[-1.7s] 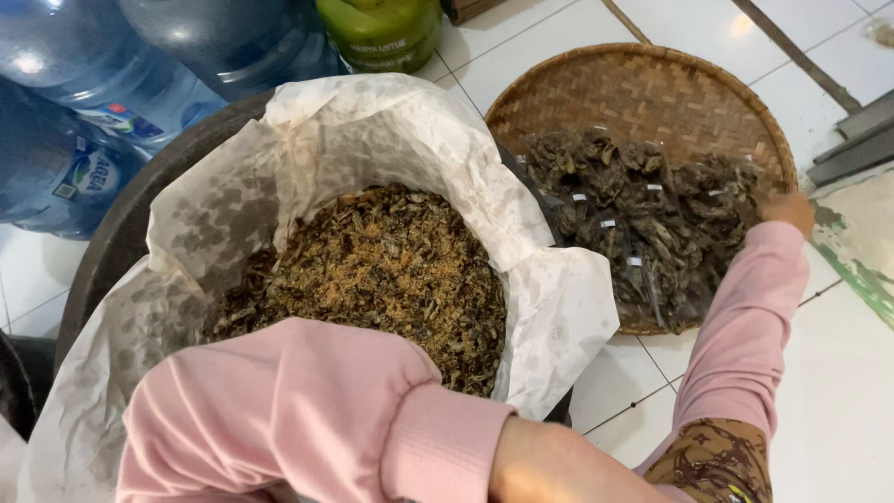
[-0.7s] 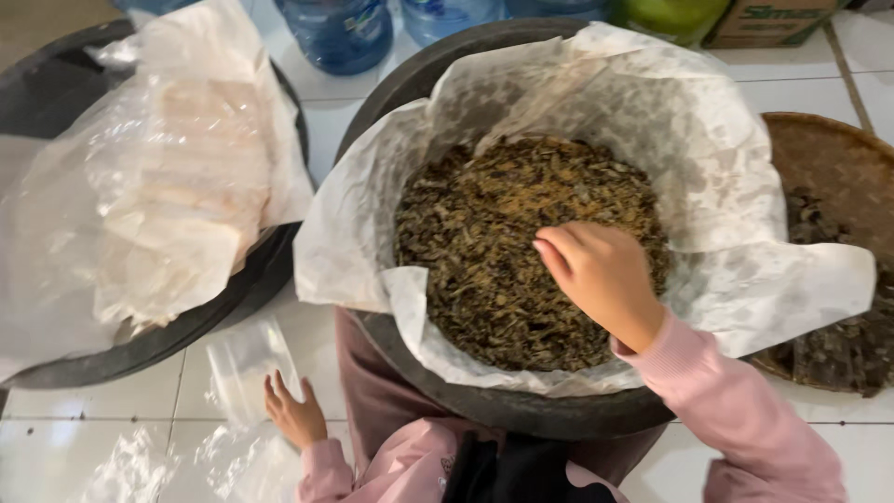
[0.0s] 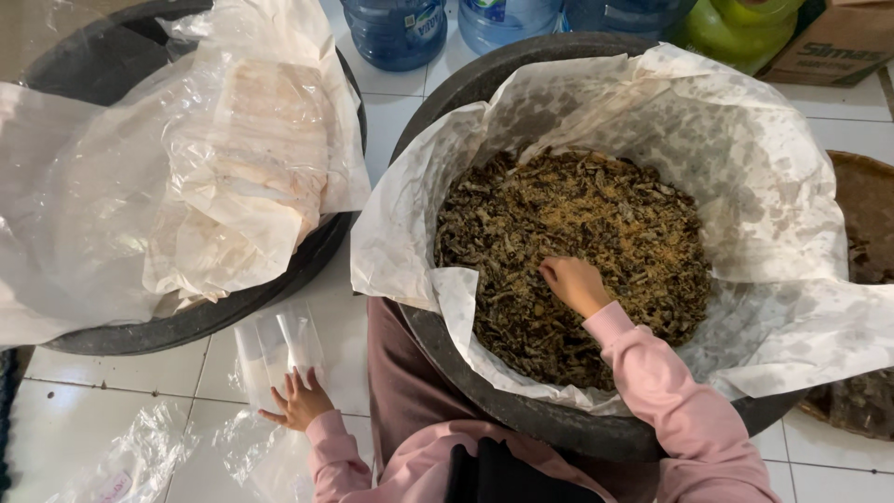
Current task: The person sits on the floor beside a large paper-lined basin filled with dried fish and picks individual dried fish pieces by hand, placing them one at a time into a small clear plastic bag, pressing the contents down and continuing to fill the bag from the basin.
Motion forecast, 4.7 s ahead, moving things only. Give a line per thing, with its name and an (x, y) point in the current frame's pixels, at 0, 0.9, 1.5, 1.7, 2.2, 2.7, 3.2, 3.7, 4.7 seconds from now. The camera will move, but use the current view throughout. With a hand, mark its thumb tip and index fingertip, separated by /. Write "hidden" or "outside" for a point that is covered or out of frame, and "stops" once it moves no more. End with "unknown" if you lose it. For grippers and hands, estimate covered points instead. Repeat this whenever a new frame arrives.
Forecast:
small clear plastic bag: (284, 356) (599, 186) (589, 232) (582, 234) (580, 243) (576, 235) (548, 224) (569, 198) (587, 214)
left hand: (308, 358)/(286, 357) (538, 224)/(547, 179) (594, 204)/(581, 201) (576, 204)/(572, 199) (578, 214)/(573, 213) (573, 223)/(569, 216) (590, 249)/(606, 231) (507, 171)/(503, 140) (571, 205)/(561, 154)
right hand: (542, 269)/(544, 269) (638, 237)/(621, 216) (628, 223)/(617, 222) (610, 227)/(610, 218) (619, 219)/(621, 210) (612, 242)/(594, 217) (590, 253)/(576, 250) (563, 247)/(572, 209) (566, 251)/(580, 209)

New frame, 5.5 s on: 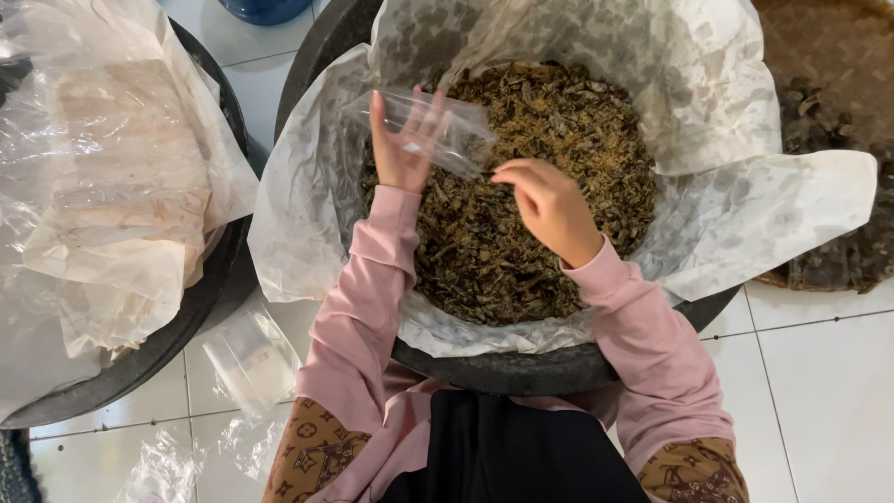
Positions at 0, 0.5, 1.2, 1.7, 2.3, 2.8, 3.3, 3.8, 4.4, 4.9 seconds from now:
small clear plastic bag: (430, 131) (464, 159) (449, 147) (440, 130) (481, 153) (481, 147) (447, 114) (438, 111) (436, 106) (455, 120)
left hand: (377, 103)/(381, 90) (418, 113)/(446, 97) (397, 106)/(414, 96) (389, 102)/(390, 103) (454, 121)/(438, 124) (448, 121)/(441, 122) (401, 103)/(419, 107) (393, 100)/(413, 104) (387, 97)/(406, 101) (412, 95)/(399, 80)
right hand: (515, 184)/(499, 178) (508, 242)/(505, 235) (493, 279)/(496, 267) (522, 180)/(525, 172) (521, 186)/(511, 168) (517, 178)/(516, 163) (515, 178)/(514, 179) (490, 161)/(490, 158) (492, 147)/(492, 142) (502, 160)/(494, 144)

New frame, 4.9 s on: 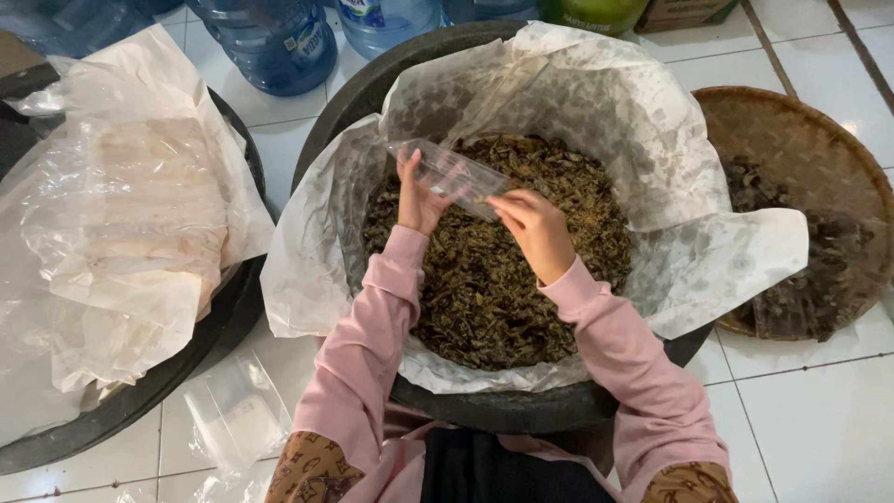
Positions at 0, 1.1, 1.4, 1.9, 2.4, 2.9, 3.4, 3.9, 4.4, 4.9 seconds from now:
small clear plastic bag: (455, 177) (456, 181) (429, 170) (433, 171) (444, 178) (476, 194) (472, 189) (460, 180) (420, 163) (418, 164)
small dried fish piece: hidden hidden hidden hidden hidden (531, 238) (471, 206) (450, 195) hidden hidden
left hand: (418, 155)/(405, 144) (419, 157)/(425, 154) (380, 148)/(394, 145) (384, 150)/(400, 143) (395, 152)/(415, 144) (430, 163)/(440, 163) (440, 165)/(445, 154) (421, 161)/(441, 150) (365, 156)/(391, 141) (363, 157)/(379, 145)
right hand: (497, 213)/(490, 198) (506, 227)/(488, 215) (492, 231)/(483, 225) (438, 234)/(416, 223) (450, 248)/(450, 237) (545, 255)/(549, 240) (483, 220)/(482, 204) (481, 212)/(461, 197) (527, 271)/(522, 269) (548, 320)/(530, 305)

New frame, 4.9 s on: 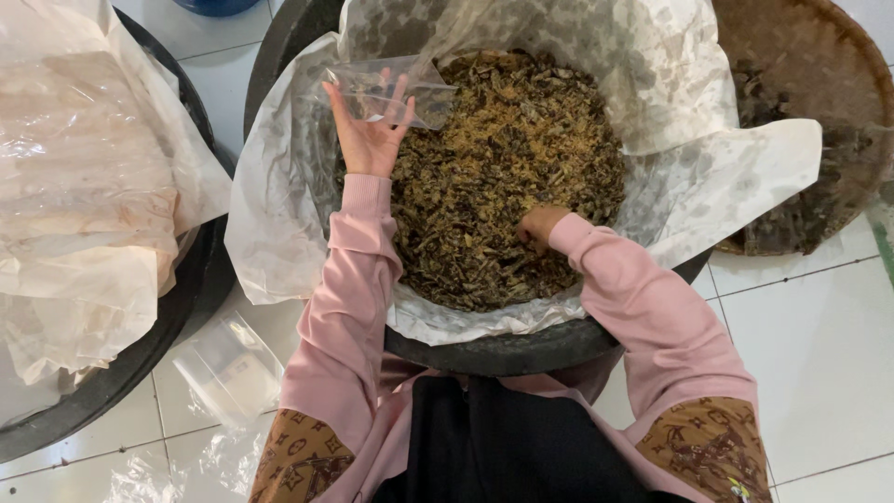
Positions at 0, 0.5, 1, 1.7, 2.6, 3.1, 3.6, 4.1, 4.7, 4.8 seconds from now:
small clear plastic bag: (388, 94) (391, 93) (414, 102) (450, 118) (422, 120) (422, 119) (419, 120) (428, 120) (431, 120) (437, 123)
small dried fish piece: hidden hidden (534, 121) (456, 136) hidden hidden hidden hidden hidden hidden
small dried fish piece: hidden hidden hidden hidden hidden hidden hidden (520, 169) (472, 144) (461, 149)
left hand: (323, 90)/(341, 72) (327, 90)/(347, 74) (353, 85)/(380, 72) (415, 97)/(415, 75) (375, 109)/(420, 104) (372, 101)/(420, 99) (366, 100)/(417, 94) (376, 101)/(407, 116) (380, 99)/(405, 84) (379, 98)/(405, 81)
right hand: (539, 255)/(520, 242) (531, 237)/(527, 231) (549, 129)/(551, 116) (474, 150)/(474, 137) (526, 175)/(519, 170) (525, 265)/(514, 250) (523, 257)/(513, 249) (527, 172)/(526, 164) (479, 157)/(482, 138) (477, 162)/(472, 140)

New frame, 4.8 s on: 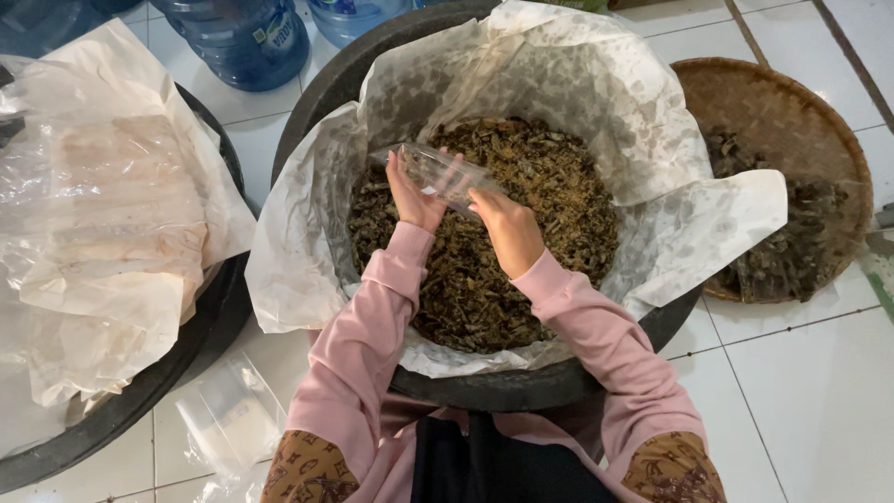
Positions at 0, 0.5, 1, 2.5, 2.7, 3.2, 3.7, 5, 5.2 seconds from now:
small clear plastic bag: (441, 175) (450, 180) (455, 182) (448, 195) (443, 189) stops
small dried fish piece: hidden hidden hidden hidden hidden hidden hidden (501, 234) (505, 204)
left hand: (390, 154)/(414, 141) (410, 157)/(442, 145) (420, 158)/(449, 146) (386, 162)/(433, 151) (379, 162)/(413, 146) (380, 161)/(409, 148) (375, 162)/(405, 149) (376, 162)/(412, 152) (375, 161)/(413, 151)
right hand: (477, 208)/(472, 188) (465, 206)/(465, 197) (472, 201)/(475, 190) (504, 243)/(488, 239) (542, 235)/(533, 234) (526, 283)/(512, 281) (510, 309)/(500, 288) (516, 231)/(513, 222) (521, 205)/(523, 192)

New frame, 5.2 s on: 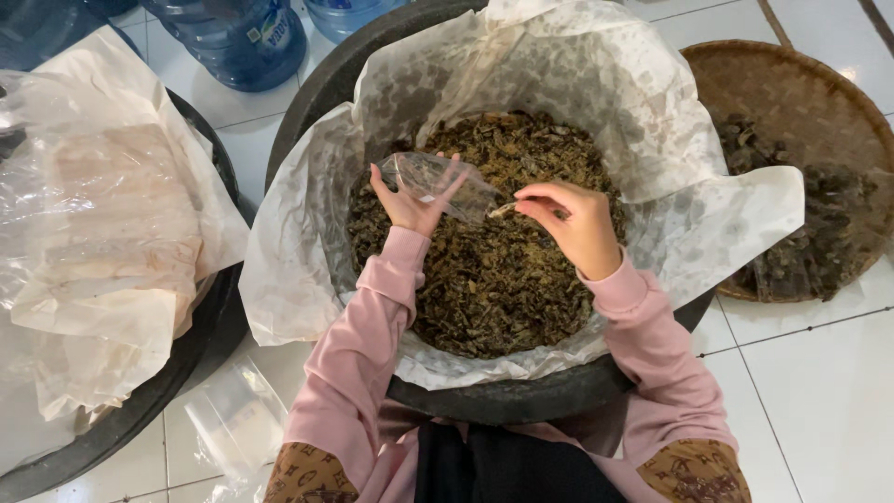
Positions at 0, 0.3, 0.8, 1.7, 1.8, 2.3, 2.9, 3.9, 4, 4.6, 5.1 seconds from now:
small clear plastic bag: (437, 184) (432, 180) (431, 180) (439, 179) (441, 180) (440, 180) (399, 167) (362, 158) (362, 159) (379, 159) (400, 164)
small dried fish piece: (501, 210) (479, 206) (437, 190) (430, 181) (430, 183) (427, 186) hidden hidden hidden hidden hidden
small dried fish piece: hidden hidden hidden hidden hidden hidden hidden hidden hidden (453, 230) (441, 192)
left hand: (370, 165)/(410, 152) (364, 165)/(400, 146) (369, 162)/(413, 137) (378, 164)/(418, 135) (380, 165)/(419, 135) (379, 164)/(419, 138) (330, 162)/(369, 130) (296, 162)/(334, 121) (297, 162)/(334, 122) (312, 160)/(349, 124) (330, 160)/(366, 129)
right hand: (518, 210)/(520, 196) (497, 212)/(500, 196) (452, 199)/(453, 192) (441, 195)/(443, 187) (440, 196)/(445, 190) (441, 201)/(437, 190) (476, 250)/(471, 249) (389, 276)/(377, 254) (388, 275)/(380, 256) (462, 244)/(464, 229) (447, 212)/(455, 190)

